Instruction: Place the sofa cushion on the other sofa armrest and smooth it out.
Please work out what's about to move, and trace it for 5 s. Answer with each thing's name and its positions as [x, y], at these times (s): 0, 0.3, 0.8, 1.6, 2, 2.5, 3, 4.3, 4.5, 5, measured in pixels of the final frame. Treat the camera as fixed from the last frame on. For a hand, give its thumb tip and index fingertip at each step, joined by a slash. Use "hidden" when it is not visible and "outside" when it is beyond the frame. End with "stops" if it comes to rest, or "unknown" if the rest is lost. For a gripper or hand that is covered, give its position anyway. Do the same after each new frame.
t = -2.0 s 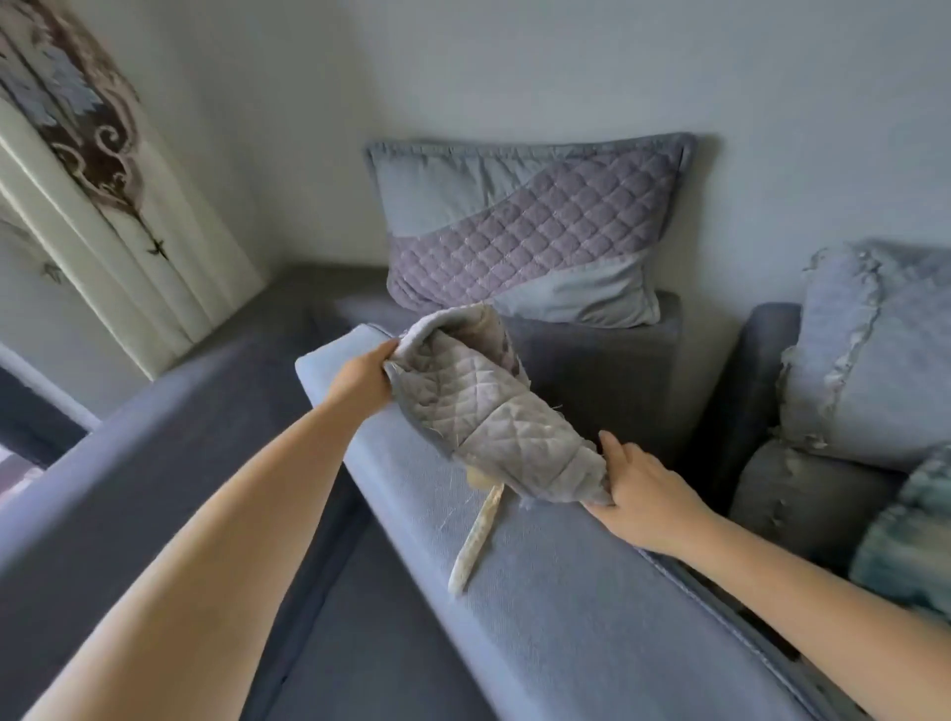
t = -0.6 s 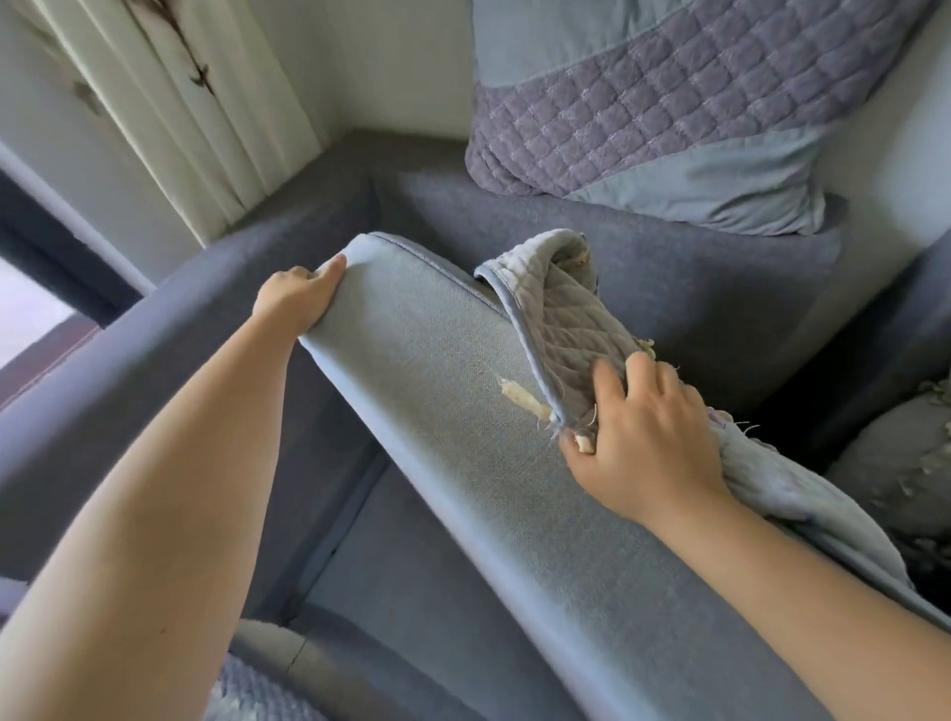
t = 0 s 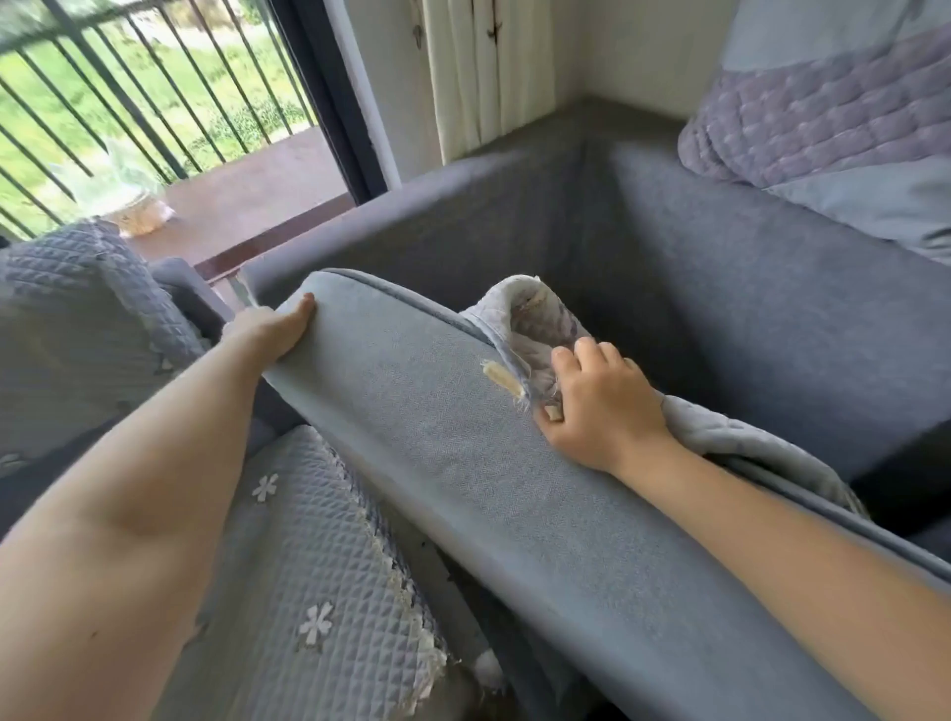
large blue-grey sofa seat cushion: [550, 520] [517, 517] [595, 535] [595, 535] [595, 535] [595, 535] [595, 535] [477, 623] [447, 625] [407, 640]
grey quilted cushion cover with lace trim: [542, 334] [499, 316] [563, 371] [833, 310] [807, 448] [718, 297] [829, 303] [671, 515] [624, 508] [568, 495]
left hand: [316, 293]/[261, 311] [403, 341]/[380, 315] [494, 320]/[513, 321] [573, 114]/[556, 134] [588, 373]/[586, 363] [490, 102]/[478, 96] [555, 169]/[563, 150] [472, 406]/[479, 407] [461, 422]/[453, 441] [386, 447]/[426, 437]
right hand: [536, 402]/[565, 385] [520, 371]/[531, 362] [624, 422]/[633, 405] outside outside outside outside outside [687, 570]/[724, 576] [587, 546]/[621, 547]

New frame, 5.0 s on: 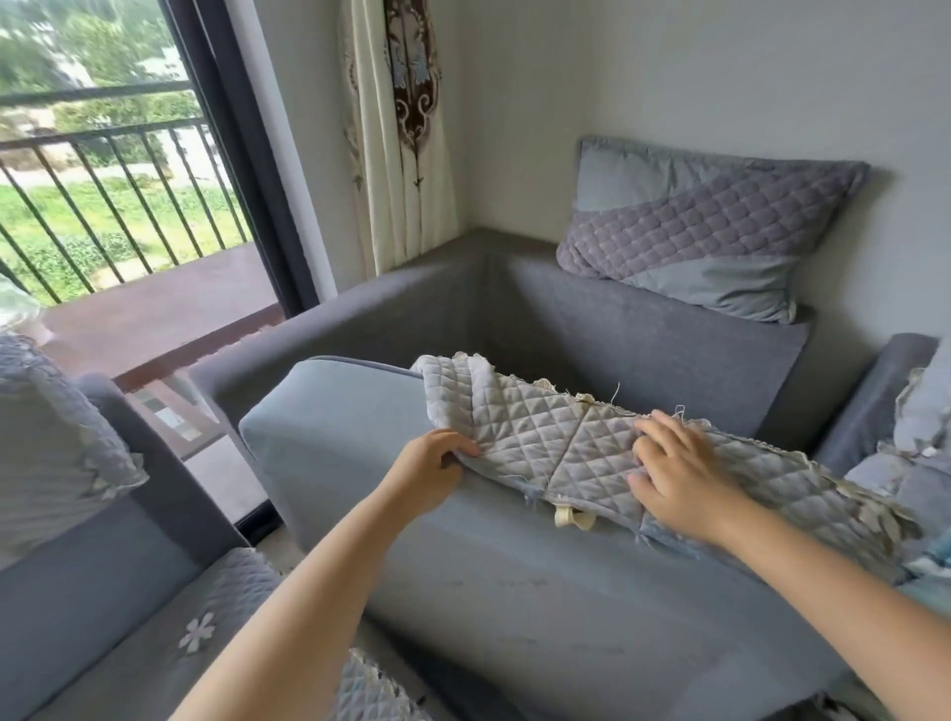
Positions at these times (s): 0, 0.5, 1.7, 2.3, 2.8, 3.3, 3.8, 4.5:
large blue-grey sofa seat cushion: [520, 595] [448, 515] [445, 434] [424, 436] [413, 430] [451, 463] [451, 443] [420, 478]
grey quilted cushion cover with lace trim: [602, 453] [581, 432] [569, 411] [557, 423] [567, 414] [564, 402] [533, 381] [516, 399]
left hand: [446, 463]/[475, 450] [418, 413]/[437, 406] [419, 346]/[423, 351] [419, 360]/[433, 346] [404, 340]/[402, 316] [356, 328]/[369, 331] [236, 340]/[232, 341] [335, 354]/[344, 334]
right hand: [630, 475]/[641, 486] [506, 383]/[521, 380] [500, 352]/[503, 374] [496, 365]/[510, 379] [494, 369]/[509, 384] [438, 410]/[454, 373] [452, 391]/[459, 386] [417, 389]/[440, 407]

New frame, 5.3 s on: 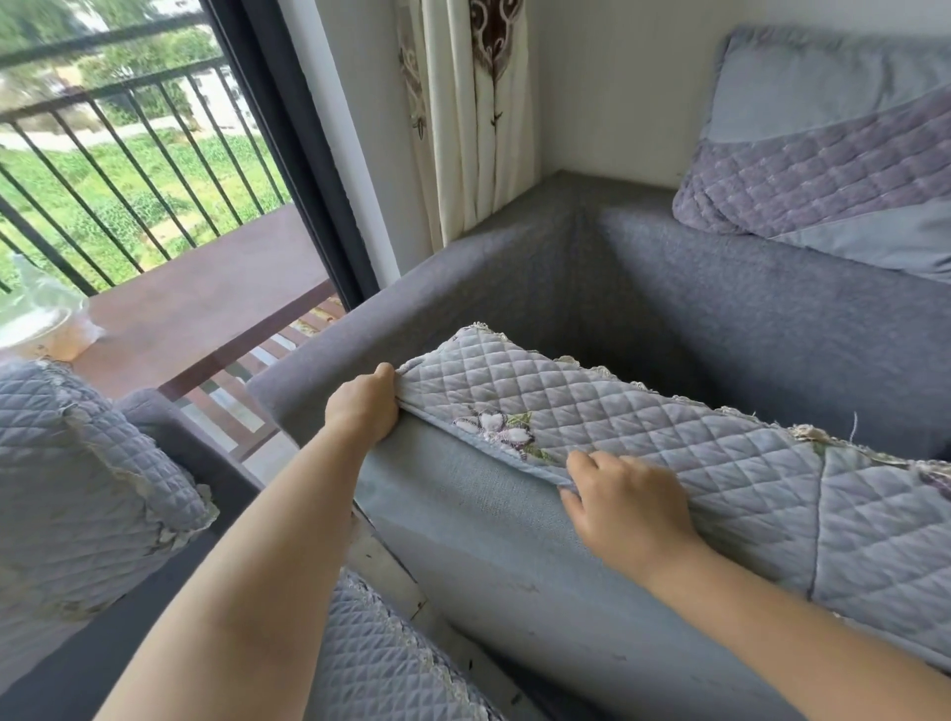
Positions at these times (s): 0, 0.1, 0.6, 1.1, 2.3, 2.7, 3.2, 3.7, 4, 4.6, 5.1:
large blue-grey sofa seat cushion: [580, 610] [580, 610] [550, 587] [515, 570] [471, 562] [482, 554] [507, 569] [469, 599] [453, 652] [417, 685] outside
grey quilted cushion cover with lace trim: [713, 476] [709, 467] [635, 475] [586, 460] [522, 419] [578, 443] [578, 461] [546, 501] [521, 526] [500, 546] [482, 568]
left hand: [383, 389]/[380, 379] [382, 387]/[381, 377] [379, 408]/[386, 398] [367, 418]/[372, 413] [395, 480]/[386, 467] [371, 444]/[387, 423] [353, 462]/[364, 442] [315, 487]/[356, 484] [310, 491]/[337, 497] [318, 489]/[340, 497] [306, 500]/[332, 504]
right hand: [575, 528]/[596, 503] [565, 522]/[589, 499] [462, 424]/[493, 412] [428, 424]/[465, 412] [338, 455]/[345, 454] [431, 404]/[425, 413] [459, 350]/[483, 360] [422, 395]/[421, 385] [398, 415]/[388, 416] [373, 433]/[369, 437] [330, 458]/[346, 458]

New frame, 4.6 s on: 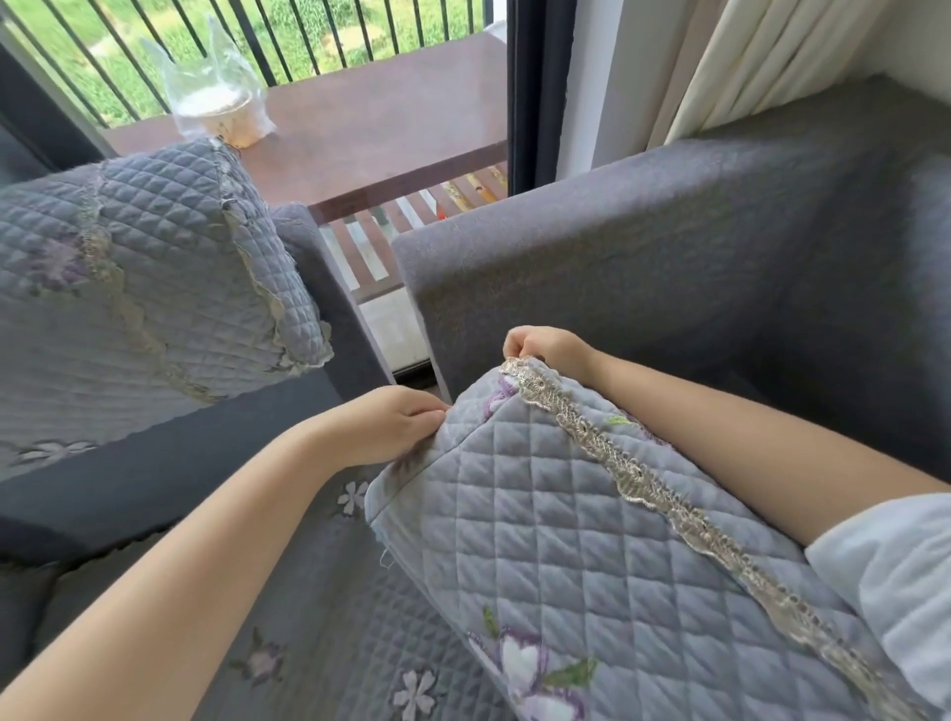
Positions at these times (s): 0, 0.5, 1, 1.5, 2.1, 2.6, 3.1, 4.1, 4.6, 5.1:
large blue-grey sofa seat cushion: [493, 669] [463, 707] hidden hidden outside outside outside outside outside outside
grey quilted cushion cover with lace trim: [639, 572] [604, 580] [556, 542] [657, 569] [923, 693] outside outside outside outside outside
left hand: [452, 407]/[469, 421] [435, 412]/[457, 422] [432, 376]/[450, 405] [481, 370]/[492, 367] [619, 503]/[590, 407] [662, 467]/[681, 348] [894, 511]/outside outside outside outside
right hand: [522, 358]/[522, 365] [466, 364]/[487, 377] [451, 354]/[466, 375] [581, 400]/[588, 410] [776, 466]/[763, 415] outside outside unknown

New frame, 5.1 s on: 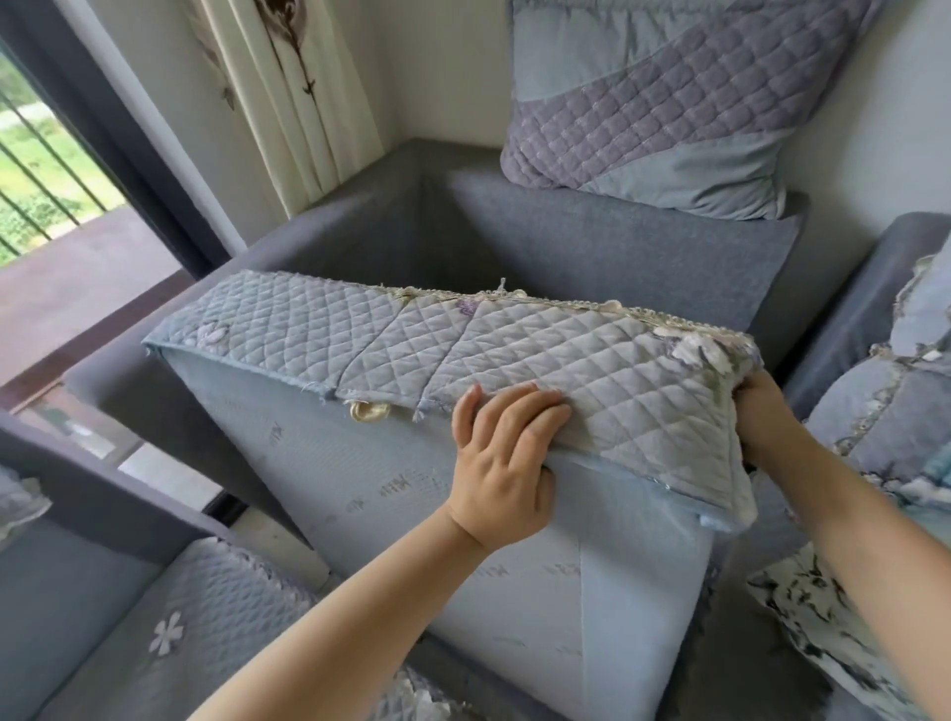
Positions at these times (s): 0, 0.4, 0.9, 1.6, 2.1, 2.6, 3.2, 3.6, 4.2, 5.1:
large blue-grey sofa seat cushion: [431, 513] [565, 583] [599, 574] [598, 631] outside [529, 641] [501, 639] [490, 651] [497, 600] [511, 613]
grey quilted cushion cover with lace trim: [490, 357] [538, 352] [518, 306] [523, 345] [481, 411] [404, 276] [396, 282] [403, 284] [413, 259] [454, 259]
left hand: [538, 433]/[559, 398] [500, 398]/[509, 373] [400, 370]/[367, 333] [559, 489]/[413, 425] [528, 640]/[449, 700] [337, 480]/[305, 604] [287, 369]/[272, 256] [320, 261]/[320, 202] [261, 351]/[309, 303] [393, 270]/[382, 253]
right hand: [711, 390]/[693, 388] [673, 353]/[701, 364] [633, 274]/[623, 276] [627, 444]/[656, 431] [619, 490]/[652, 495] [529, 317]/[540, 331] [490, 354]/[486, 321] [515, 471]/[538, 395] [519, 386]/[522, 364] [669, 420]/[686, 431]

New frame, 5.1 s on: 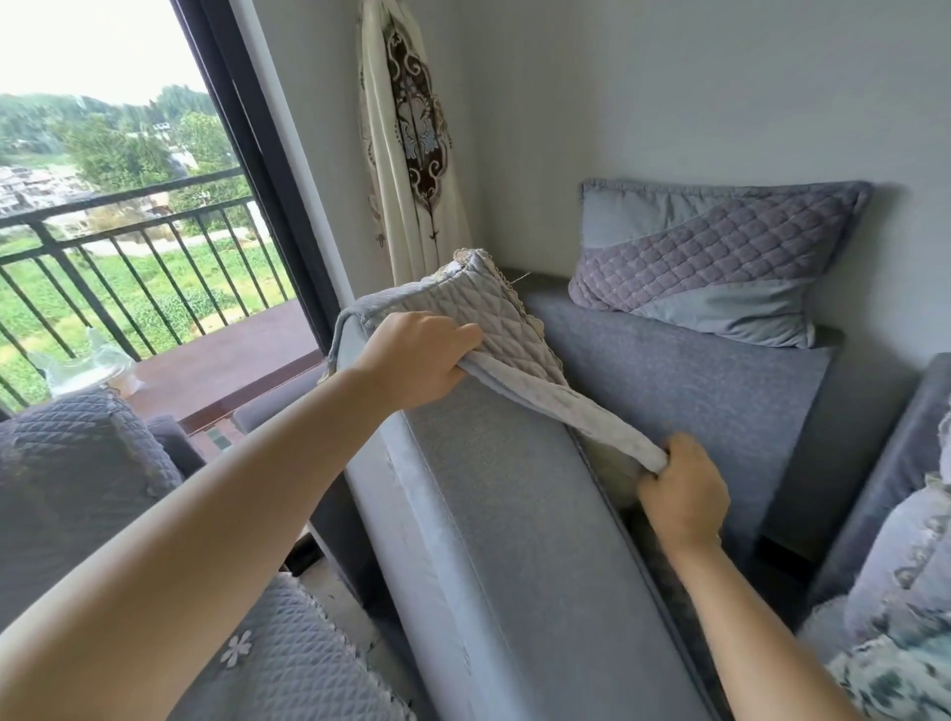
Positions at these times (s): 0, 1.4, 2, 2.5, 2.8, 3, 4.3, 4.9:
large blue-grey sofa seat cushion: [513, 550] [555, 615] [580, 629] outside outside outside [603, 710] outside
grey quilted cushion cover with lace trim: [505, 342] [519, 372] [518, 379] [580, 446] [576, 440] [530, 428] [544, 412] [498, 475]
left hand: [472, 342]/[468, 335] [523, 410]/[474, 400] [507, 447]/[510, 433] [517, 469]/[526, 455] [486, 514]/[478, 467] [443, 628]/[460, 626] [533, 533]/[517, 555] [454, 576]/[454, 601]
right hand: [646, 466]/[648, 466] [636, 509]/[641, 495] [640, 545]/[636, 480] [670, 692]/[649, 713] [609, 610]/[629, 643] [550, 573]/[562, 597] [553, 567]/[583, 509] [611, 714]/outside

